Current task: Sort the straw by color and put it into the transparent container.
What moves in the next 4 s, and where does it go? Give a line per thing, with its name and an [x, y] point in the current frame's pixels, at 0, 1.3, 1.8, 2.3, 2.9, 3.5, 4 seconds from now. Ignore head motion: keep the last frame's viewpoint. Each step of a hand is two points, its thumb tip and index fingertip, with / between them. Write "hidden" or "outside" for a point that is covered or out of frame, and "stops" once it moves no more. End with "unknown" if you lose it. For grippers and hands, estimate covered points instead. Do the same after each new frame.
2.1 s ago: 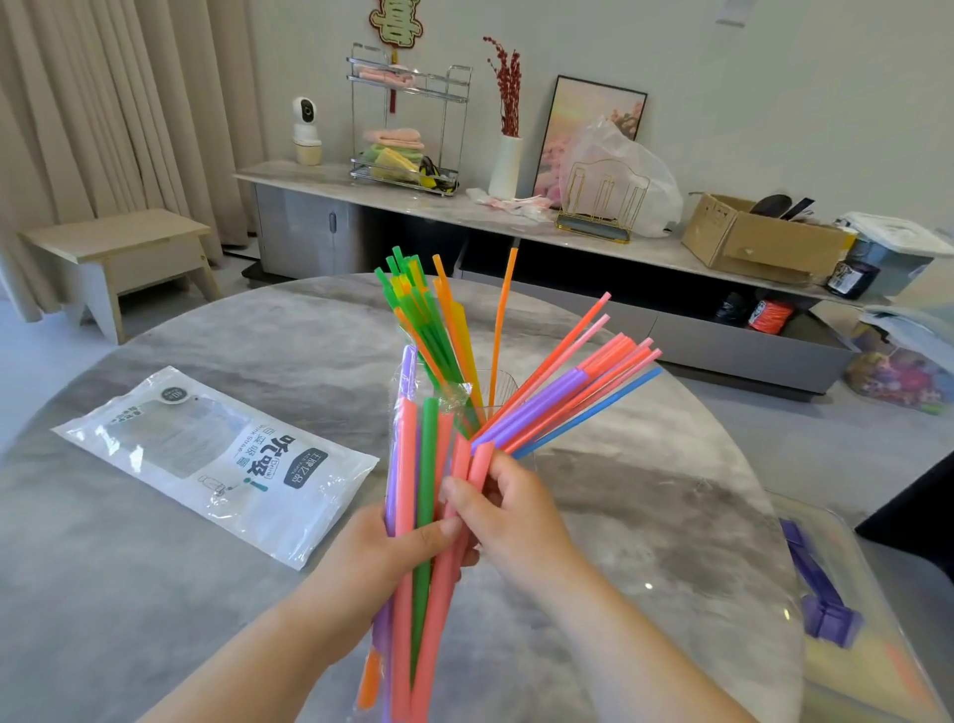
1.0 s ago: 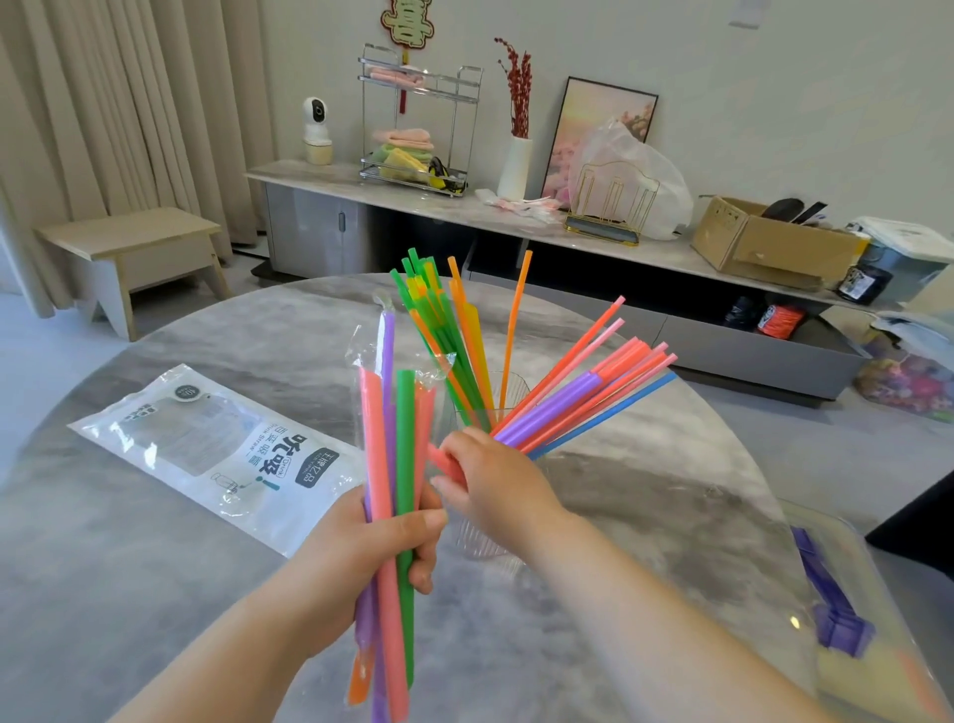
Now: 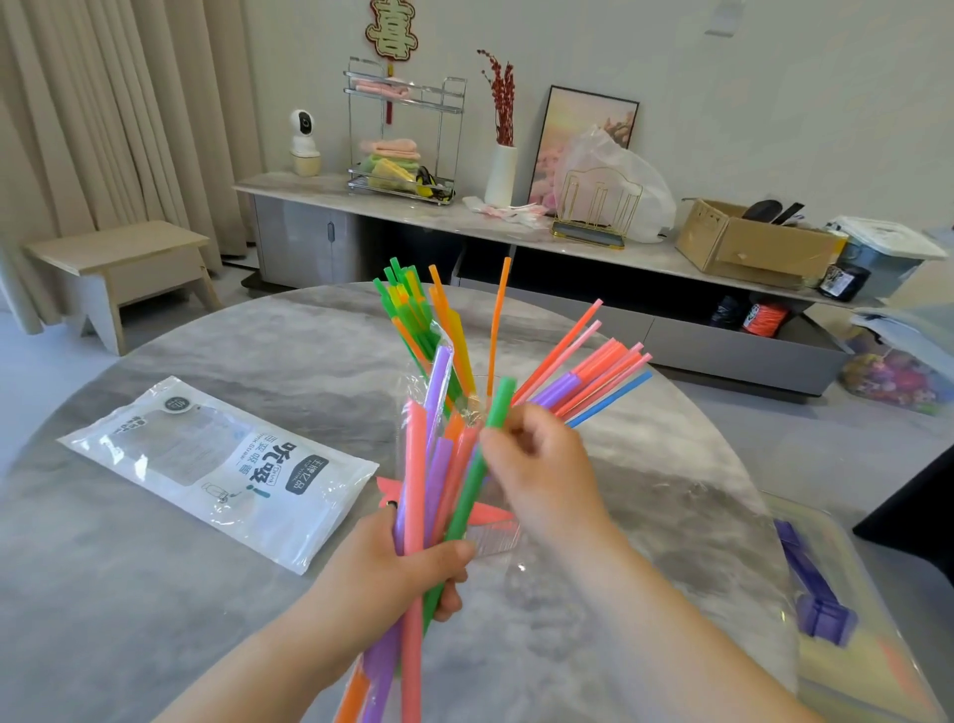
thick green straw: [467, 496] [462, 378] stops
wrapped thick pink straw: [452, 484] [423, 488] [561, 427] [491, 454] [439, 487] stops
wrapped thick orange straw: [410, 544] [379, 532] [357, 521] [353, 523] [388, 539] [571, 283] [468, 361]
pair of thick purple straws: [413, 522] [379, 502] [356, 498] [356, 501] [385, 501] [349, 476] [347, 457]
wrapped thick pink straw: [413, 559] [371, 537] [352, 521] [348, 526] [372, 539] [331, 508] [326, 498]
left hand: [474, 542]/[455, 557] [433, 499]/[451, 513] [401, 477]/[418, 477] [407, 482]/[419, 482] [432, 514]/[461, 506] [380, 465]/[403, 479] [374, 460]/[399, 472]
right hand: [473, 429]/[484, 447] [411, 432]/[425, 463] [557, 384]/[568, 416] [464, 423]/[469, 415] [434, 429]/[436, 443] [609, 219]/[600, 252] [474, 349]/[473, 359]

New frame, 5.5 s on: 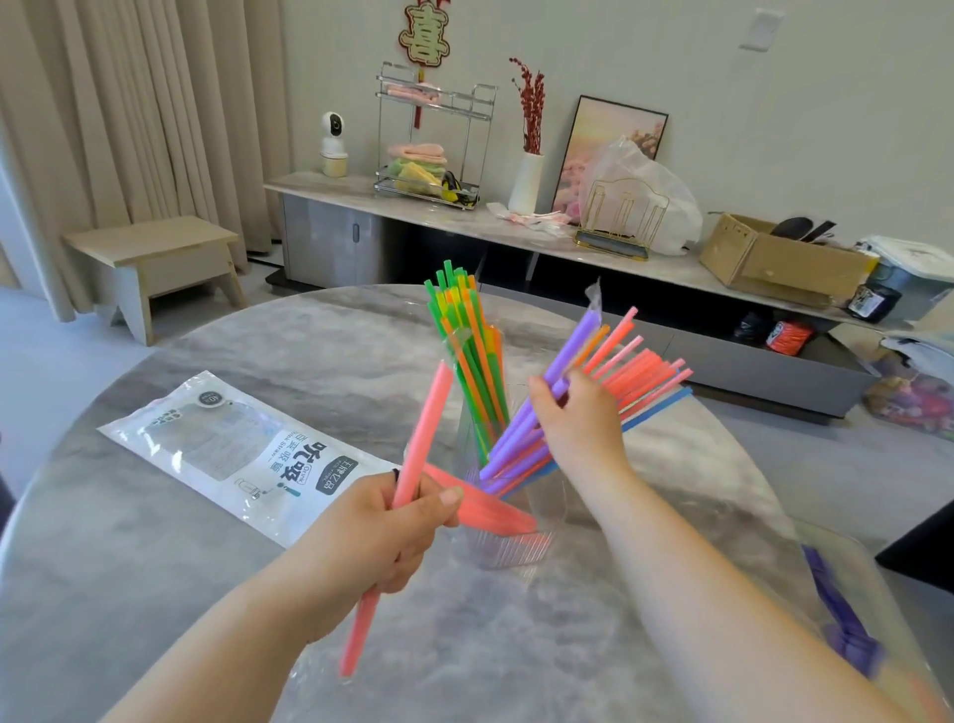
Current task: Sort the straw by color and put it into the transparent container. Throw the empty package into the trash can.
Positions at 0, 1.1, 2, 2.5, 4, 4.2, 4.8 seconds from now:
empty white plastic straw package: [246, 456] [246, 456] [246, 456] [246, 456] [246, 456] [246, 456] [251, 425]
transparent straw container: [507, 504] [520, 507] [507, 501] [464, 505] [569, 472] stops
pair of thick purple straws: [537, 405] [601, 406] stops
wrapped thick pink straw: [396, 514] [580, 452] [550, 444] stops
left hand: [453, 489]/[445, 525] [509, 562]/[517, 558] [533, 520]/[534, 515] [452, 494]/[442, 493] [431, 472]/[400, 453] [264, 475]/[216, 462] [248, 495]/[235, 488]
right hand: [531, 369]/[550, 402] [592, 376]/[608, 422] [569, 494]/[564, 493] [503, 498]/[496, 477] [499, 532]/[505, 553] [402, 512]/[416, 491] [347, 490]/[338, 486]

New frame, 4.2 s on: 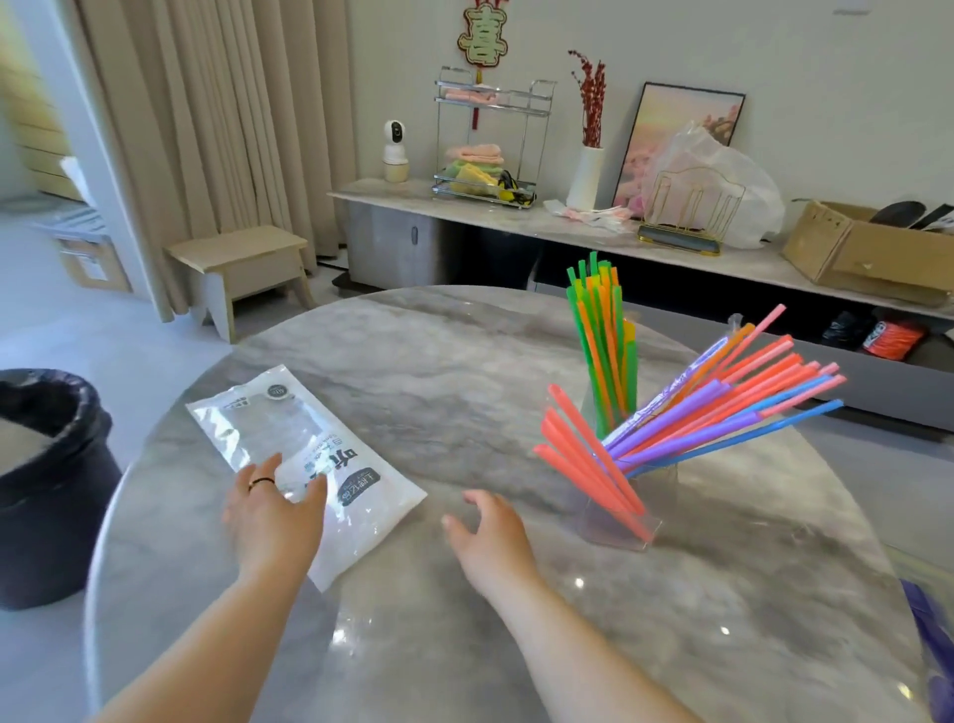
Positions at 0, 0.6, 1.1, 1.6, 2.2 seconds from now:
empty white plastic straw package: [303, 462] [303, 421] outside outside outside
left hand: [316, 468]/[275, 454] [303, 486]/[293, 479] [23, 453]/[15, 449] outside outside/[11, 381]
right hand: [444, 512]/[459, 492] [393, 487]/[384, 483] [179, 442]/[185, 425] [111, 462]/[87, 456] [205, 418]/[175, 422]

